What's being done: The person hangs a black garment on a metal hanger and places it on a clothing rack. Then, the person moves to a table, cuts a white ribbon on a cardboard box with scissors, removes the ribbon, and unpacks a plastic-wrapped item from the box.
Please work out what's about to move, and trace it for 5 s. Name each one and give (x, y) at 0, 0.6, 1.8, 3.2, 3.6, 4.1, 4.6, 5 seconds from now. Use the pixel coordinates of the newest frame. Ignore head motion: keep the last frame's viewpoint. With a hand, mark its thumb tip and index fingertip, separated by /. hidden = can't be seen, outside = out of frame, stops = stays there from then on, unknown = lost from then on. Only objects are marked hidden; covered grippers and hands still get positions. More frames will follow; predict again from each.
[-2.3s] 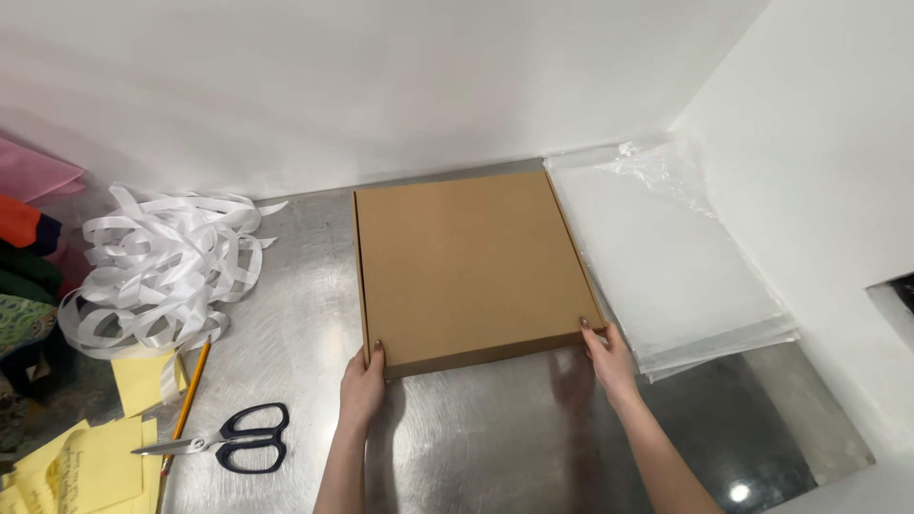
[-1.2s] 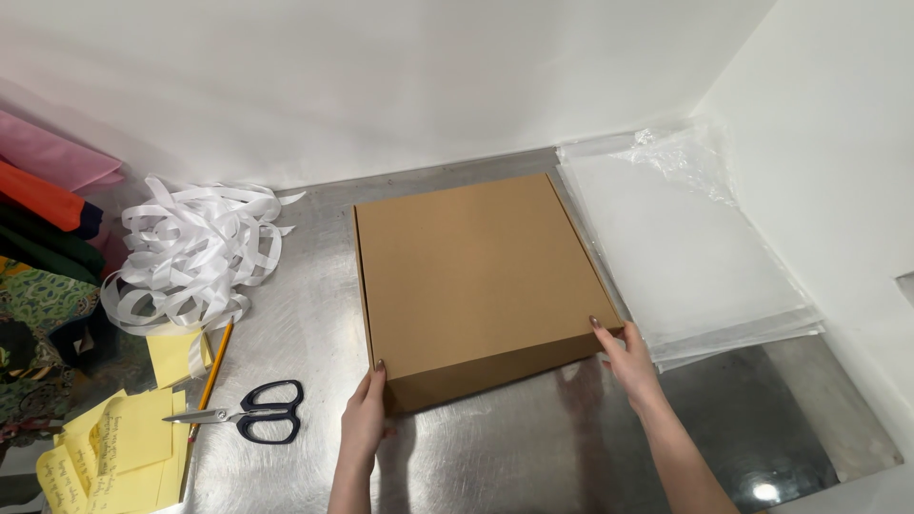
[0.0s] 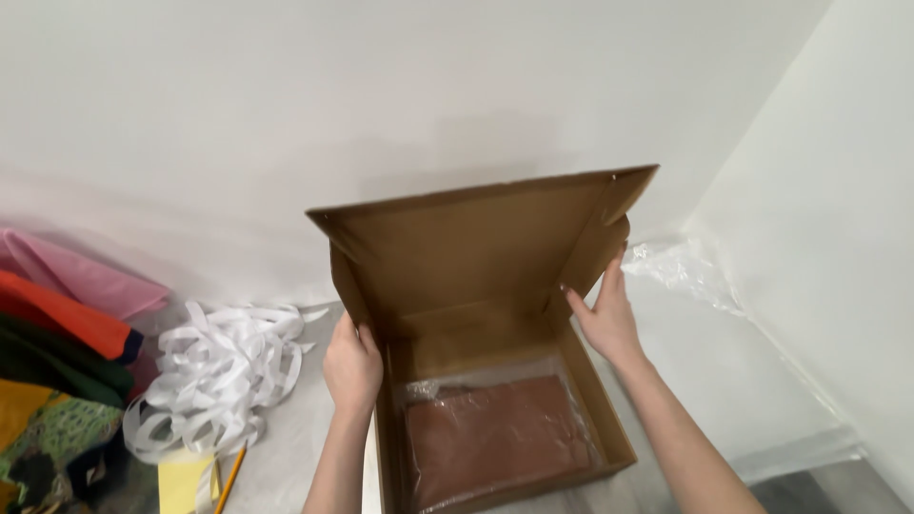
brown cardboard mailer box: (486, 336) (470, 323) (479, 337) (479, 337) (479, 337) (479, 337) (473, 338) (477, 349)
plastic-wrapped brown garment: (493, 435) (493, 435) (495, 430) outside outside outside stops
left hand: (361, 327)/(347, 299) (400, 363)/(376, 335) (439, 415)/(417, 420) outside outside (282, 462)/(251, 450) (358, 282)/(356, 300) (365, 338)/(370, 335)
right hand: (564, 290)/(621, 239) (547, 323)/(567, 284) (534, 390)/(545, 386) outside outside (461, 351)/(467, 315) (565, 257)/(571, 267) (565, 292)/(566, 299)

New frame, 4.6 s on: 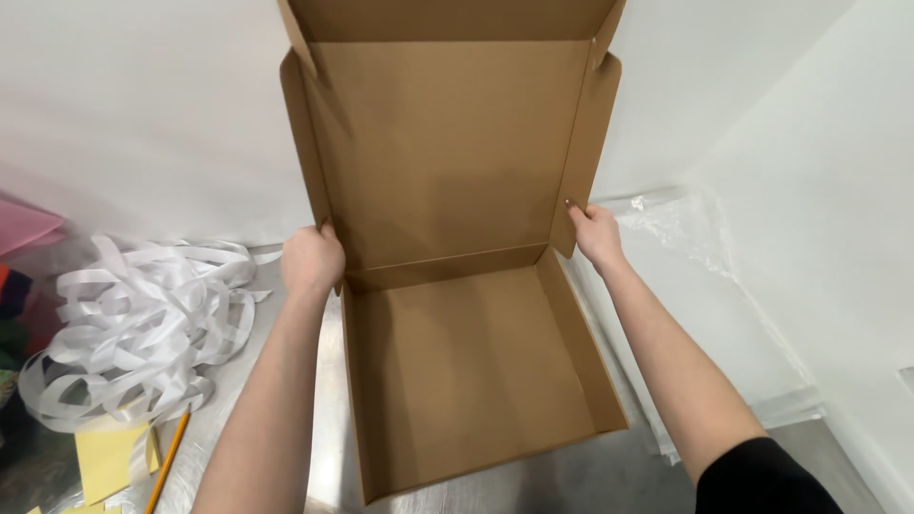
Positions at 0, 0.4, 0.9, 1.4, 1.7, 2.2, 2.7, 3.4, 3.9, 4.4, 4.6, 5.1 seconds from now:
brown cardboard mailer box: (460, 293) (467, 307) (496, 383) (480, 384) (476, 381) (483, 381) (532, 395) (534, 353) (528, 345) (532, 347) (536, 355) (519, 392)
left hand: (326, 223)/(323, 245) (337, 295)/(343, 289) outside/(338, 441) outside outside/(382, 500) outside/(371, 490) (357, 508)/(321, 422) (322, 393)/(308, 457) (313, 385)/(304, 429) (350, 420)/(317, 350) (327, 384)/(343, 361) outside/(327, 419)
right hand: (569, 205)/(572, 216) (568, 246)/(567, 253) (656, 429)/(676, 373) (676, 498)/(635, 436) (630, 499)/(620, 431) (641, 481)/(642, 407) (740, 372)/(725, 325) (738, 294)/(770, 338) (729, 294)/(758, 334) (738, 315)/(701, 273) (795, 292)/(706, 267) (690, 389)/(689, 333)

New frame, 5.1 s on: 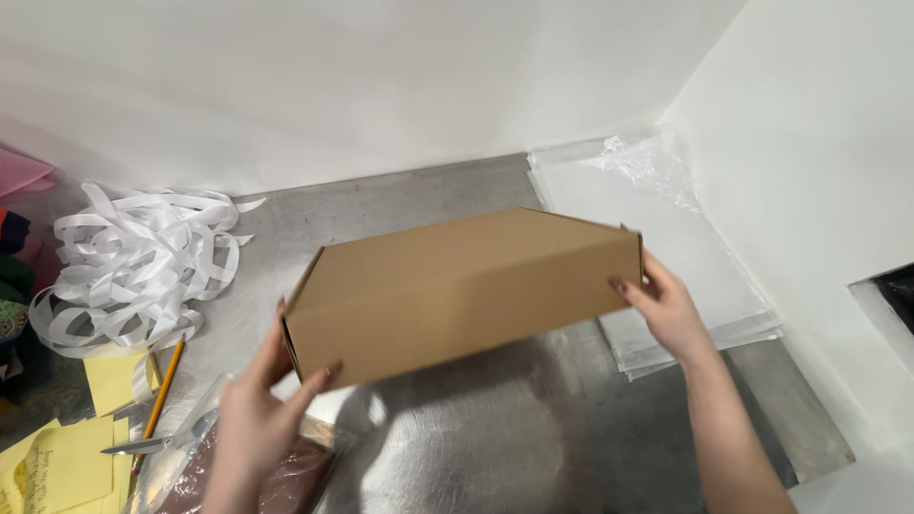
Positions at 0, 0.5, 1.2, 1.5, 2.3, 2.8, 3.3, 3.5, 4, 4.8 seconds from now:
brown cardboard mailer box: (464, 293) (450, 306) (448, 310) (450, 309) (470, 468) outside outside outside hidden hidden
left hand: (334, 378)/(283, 301) (378, 401)/(335, 373) (385, 309)/(355, 282) (369, 372)/(321, 351) outside outside outside outside unknown
right hand: (614, 283)/(621, 237) (569, 343)/(580, 307) (499, 279)/(522, 246) (538, 322)/(583, 287) (601, 491)/(609, 453) outside outside outside unknown

